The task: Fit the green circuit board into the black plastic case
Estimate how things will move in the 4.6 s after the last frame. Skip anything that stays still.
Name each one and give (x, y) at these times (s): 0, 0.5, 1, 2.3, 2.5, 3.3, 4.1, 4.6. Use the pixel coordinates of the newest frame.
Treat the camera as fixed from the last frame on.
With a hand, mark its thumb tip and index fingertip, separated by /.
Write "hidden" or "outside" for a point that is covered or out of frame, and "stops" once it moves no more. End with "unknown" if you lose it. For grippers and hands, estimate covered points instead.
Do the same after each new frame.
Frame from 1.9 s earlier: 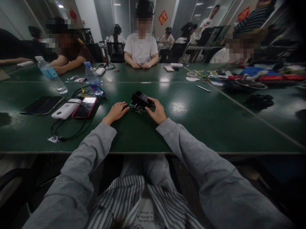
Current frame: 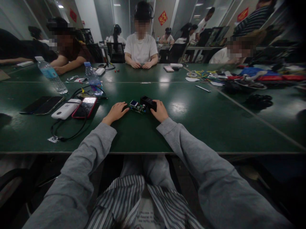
black plastic case: (149, 103) (148, 103) (149, 103) (146, 98) (141, 103) (138, 107) (137, 103) (138, 104)
right hand: (152, 110)/(152, 101) (152, 109)/(152, 101) (152, 109)/(152, 101) (149, 106)/(152, 98) (144, 110)/(146, 102) (142, 114)/(141, 106) (141, 110)/(140, 98) (141, 111)/(140, 99)

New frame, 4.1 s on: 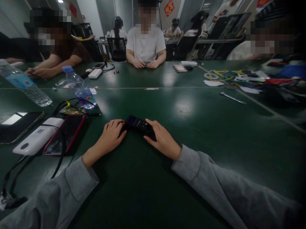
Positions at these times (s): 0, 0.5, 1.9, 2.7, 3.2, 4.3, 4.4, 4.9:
black plastic case: (140, 127) (141, 128) (139, 132) (144, 135) (146, 135) (158, 124) stops
right hand: (145, 137)/(144, 119) (145, 139)/(145, 122) (142, 144)/(141, 127) (148, 146)/(146, 129) (150, 145)/(148, 129) (163, 134)/(163, 118) stops

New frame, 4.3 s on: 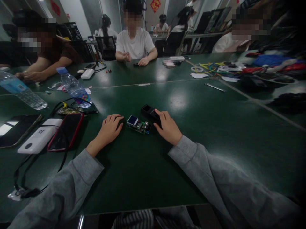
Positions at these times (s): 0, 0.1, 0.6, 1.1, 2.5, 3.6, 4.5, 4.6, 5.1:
black plastic case: (151, 114) (151, 115) (151, 114) (151, 115) (151, 115) (138, 123) stops
right hand: (156, 123)/(155, 109) (156, 123)/(155, 110) (156, 123)/(155, 110) (156, 123)/(155, 110) (155, 124)/(154, 111) (147, 134)/(141, 118) stops

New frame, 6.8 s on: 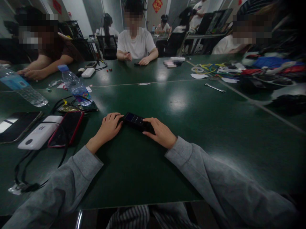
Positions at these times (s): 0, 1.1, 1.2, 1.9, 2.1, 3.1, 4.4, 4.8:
black plastic case: (138, 122) (144, 108) (148, 106) (151, 112) (151, 112) (151, 111) (151, 109) (139, 115)
right hand: (144, 133)/(143, 121) (151, 122)/(154, 110) (153, 120)/(156, 108) (155, 119)/(155, 110) (155, 119)/(156, 109) (154, 120)/(155, 110) (154, 119)/(156, 109) (147, 127)/(148, 115)

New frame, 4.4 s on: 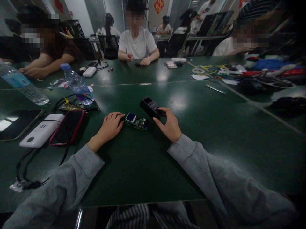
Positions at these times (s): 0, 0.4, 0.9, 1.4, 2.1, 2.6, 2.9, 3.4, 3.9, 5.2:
black plastic case: (152, 109) (141, 115) (139, 122) stops
right hand: (155, 118)/(157, 109) (149, 126)/(150, 114) (146, 133)/(143, 120) stops

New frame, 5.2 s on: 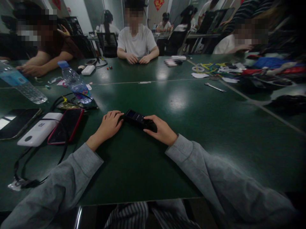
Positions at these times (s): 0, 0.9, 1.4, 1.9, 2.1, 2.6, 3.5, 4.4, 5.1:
black plastic case: (139, 120) (140, 119) (144, 110) (149, 108) (149, 108) (148, 113) stops
right hand: (145, 130)/(144, 119) (146, 129)/(145, 117) (149, 123)/(152, 111) (152, 118)/(155, 107) (153, 119)/(155, 108) (152, 121)/(152, 112) stops

